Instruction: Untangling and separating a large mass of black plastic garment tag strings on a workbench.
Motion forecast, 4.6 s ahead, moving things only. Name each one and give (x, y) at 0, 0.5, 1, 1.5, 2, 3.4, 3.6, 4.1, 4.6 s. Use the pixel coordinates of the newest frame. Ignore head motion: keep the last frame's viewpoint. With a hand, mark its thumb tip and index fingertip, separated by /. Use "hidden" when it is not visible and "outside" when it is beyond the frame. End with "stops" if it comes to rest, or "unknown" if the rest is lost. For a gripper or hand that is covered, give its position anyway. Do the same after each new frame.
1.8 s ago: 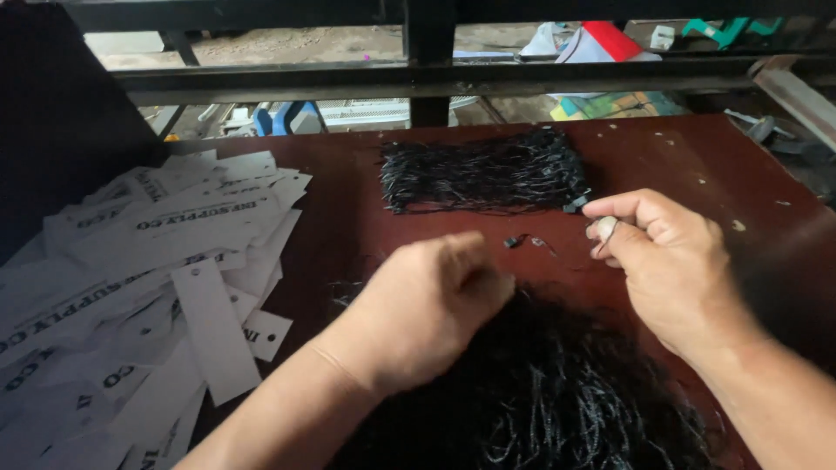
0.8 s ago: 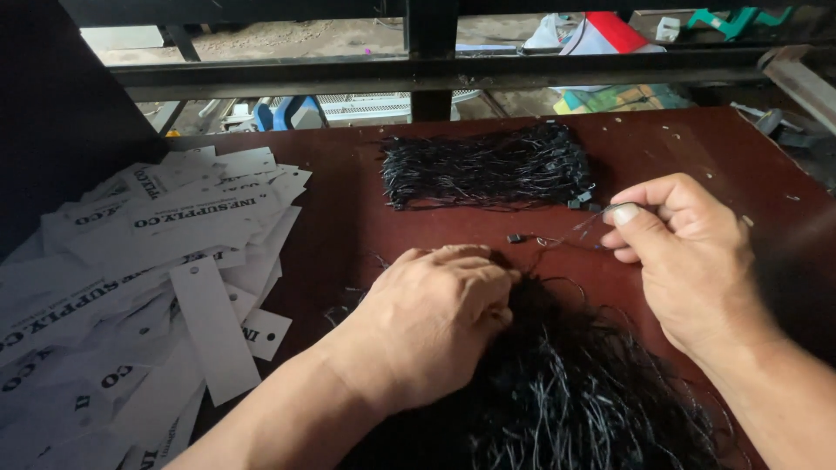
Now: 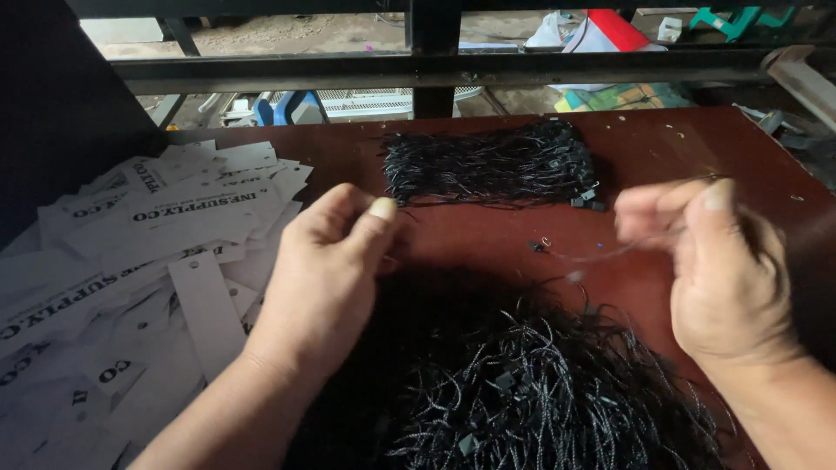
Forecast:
black tag string: (575, 258) (502, 207) (496, 208) (490, 208) (494, 207) hidden hidden hidden hidden
black tag string: (572, 257) (572, 257) (572, 257) (572, 257) (572, 257) hidden hidden (546, 263) (557, 236)
left hand: (394, 204)/(386, 238) (435, 173)/(422, 212) (388, 207)/(388, 217) (389, 213)/(383, 224) (406, 201)/(388, 209) (462, 234)/(460, 246) (468, 240)/(453, 257) (470, 241)/(457, 255) (497, 243)/(476, 245)
right hand: (720, 184)/(637, 204) (575, 219)/(559, 225) (617, 206)/(598, 197) (594, 212)/(596, 207) (588, 203)/(589, 204) (546, 257)/(536, 251) (549, 253)/(550, 257) (546, 255)/(555, 261) (561, 227)/(546, 222)

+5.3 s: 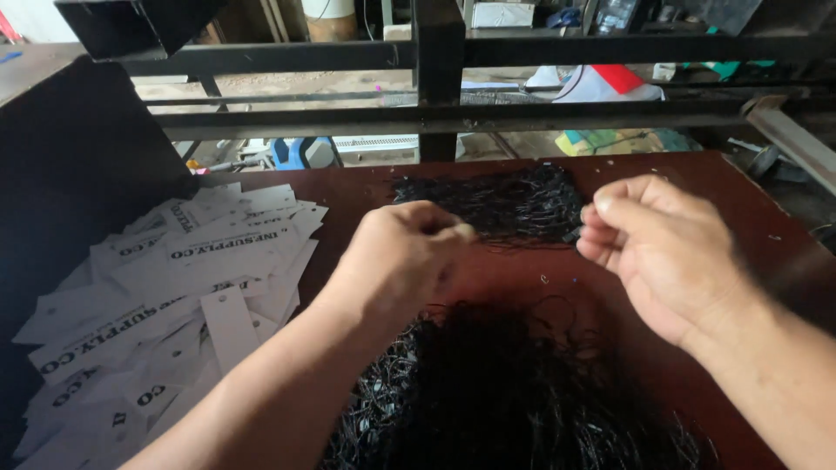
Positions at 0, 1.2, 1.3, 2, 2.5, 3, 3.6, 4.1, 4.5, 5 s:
black tag string: (529, 225) (500, 241) (499, 241) (497, 233) (509, 239) stops
left hand: (476, 232)/(473, 249) (417, 239)/(399, 248) (415, 237)/(400, 246) (410, 230)/(399, 237) (475, 294)/(446, 306) (469, 294)/(442, 304) (429, 286)/(417, 282) (540, 309)/(510, 311) (512, 321)/(499, 317) (493, 261)/(478, 271)
right hand: (599, 203)/(601, 205) (583, 237)/(584, 244) (583, 236)/(584, 242) (586, 224)/(584, 232) (548, 325)/(527, 298) (542, 307)/(542, 312) (562, 290)/(543, 290) (593, 256)/(579, 260) (565, 302)/(550, 295) (555, 316)/(558, 323)

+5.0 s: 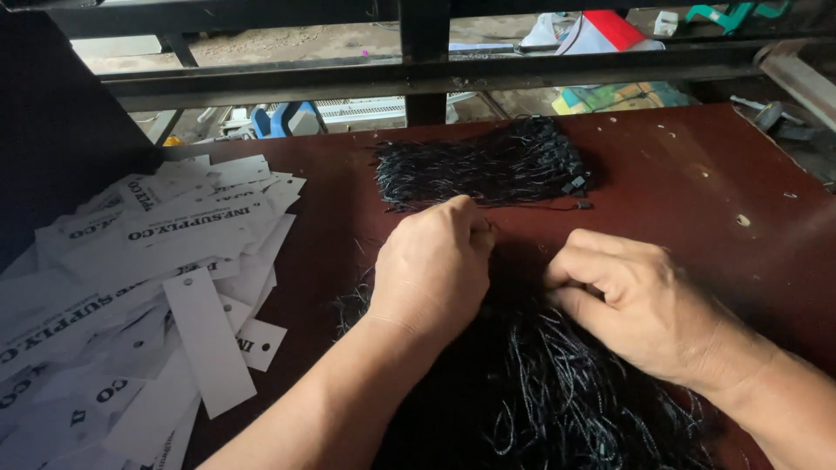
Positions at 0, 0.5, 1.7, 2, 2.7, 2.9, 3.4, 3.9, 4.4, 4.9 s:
black tag string: hidden hidden (542, 253) (541, 257) (536, 248) (537, 251) (542, 250) (555, 227) (576, 267) (592, 247)
left hand: (485, 233)/(468, 244) (477, 234)/(477, 247) (530, 250)/(513, 269) (529, 262)/(512, 270) (525, 245)/(499, 261) (532, 247)/(500, 269) (579, 285)/(552, 227) (582, 261)/(569, 270) (445, 231)/(460, 250) (480, 271)/(457, 289)
right hand: (553, 291)/(556, 298) (555, 280)/(560, 291) (536, 265)/(538, 263) (540, 264)/(535, 259) (616, 228)/(599, 211) (542, 253)/(545, 250) (550, 243)/(549, 246) (560, 192)/(552, 196) (611, 223)/(612, 241) (629, 224)/(638, 214)

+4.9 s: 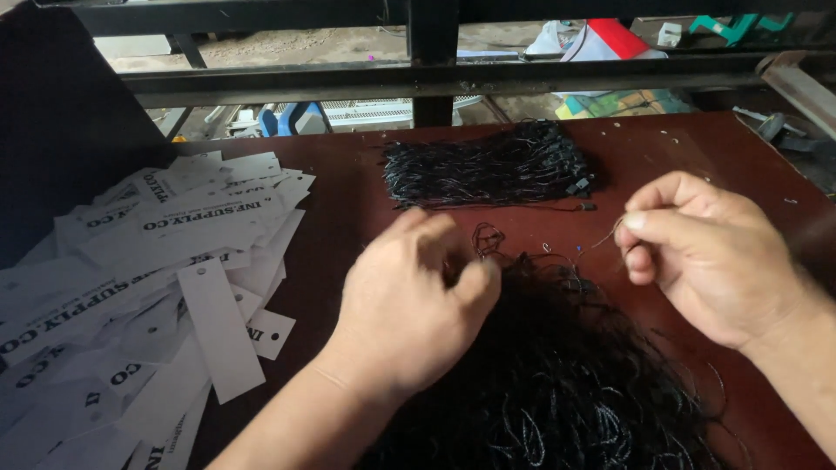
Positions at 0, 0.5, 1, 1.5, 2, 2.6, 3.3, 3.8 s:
black tag string: (594, 245) (586, 251) (581, 255) (547, 250) (553, 260) (579, 255) (580, 247) (547, 244)
left hand: (485, 264)/(462, 282) (477, 242)/(467, 277) (492, 286)/(476, 306) (383, 218)/(397, 241) (383, 230)/(394, 262) (389, 231)/(397, 241) (351, 211)/(356, 216) (577, 249)/(509, 144)
right hand: (631, 224)/(639, 213) (603, 205)/(605, 210) (625, 214)/(617, 204) (579, 248)/(547, 239) (586, 229)/(559, 211) (638, 190)/(631, 193) (653, 189)/(648, 184) (552, 231)/(548, 219)

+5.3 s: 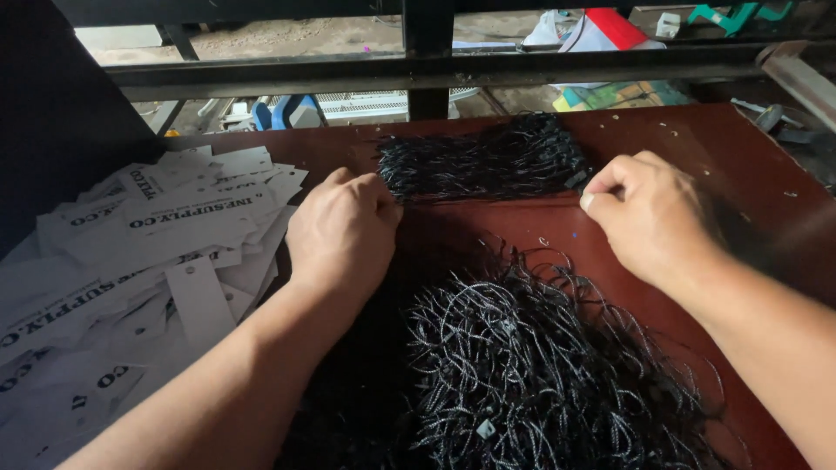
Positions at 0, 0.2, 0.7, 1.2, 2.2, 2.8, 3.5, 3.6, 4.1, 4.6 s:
black tag string: hidden hidden hidden hidden hidden (535, 243) (578, 215) (568, 211) (555, 226) (514, 203)
left hand: (391, 203)/(389, 218) (392, 200)/(386, 207) (395, 206)/(359, 194) (384, 266)/(383, 261) (398, 227)/(388, 242) (517, 225)/(505, 236) (557, 247)/(555, 259) (494, 217)/(495, 235) (571, 243)/(563, 257) (448, 196)/(461, 227)
right hand: (590, 198)/(590, 204) (591, 190)/(588, 196) (590, 185)/(593, 194) (614, 183)/(612, 187) (551, 223)/(538, 212) (536, 249)/(534, 248) (582, 168)/(546, 170) (596, 200)/(576, 194) (556, 200)/(547, 198) (588, 204)/(581, 199)

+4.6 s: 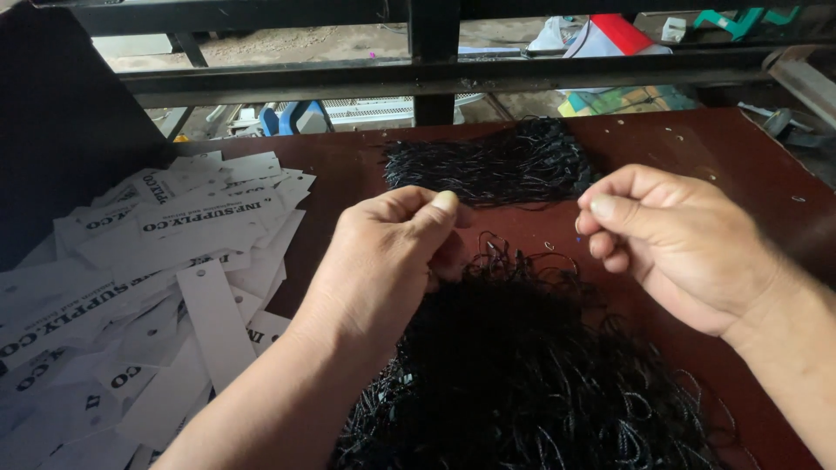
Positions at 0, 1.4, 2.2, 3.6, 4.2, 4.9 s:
black tag string: (520, 209) (498, 202) hidden hidden hidden hidden
black tag string: hidden hidden hidden hidden (544, 256) (571, 240)
left hand: (455, 202)/(468, 233) (401, 197)/(398, 205) (421, 214)/(426, 213) (411, 259)/(404, 249) (516, 257)/(515, 213) (558, 260)/(549, 283)
right hand: (594, 209)/(587, 205) (577, 196)/(593, 197) (558, 222)/(535, 217) (593, 213)/(584, 211) (537, 263)/(534, 225) (591, 178)/(574, 182)

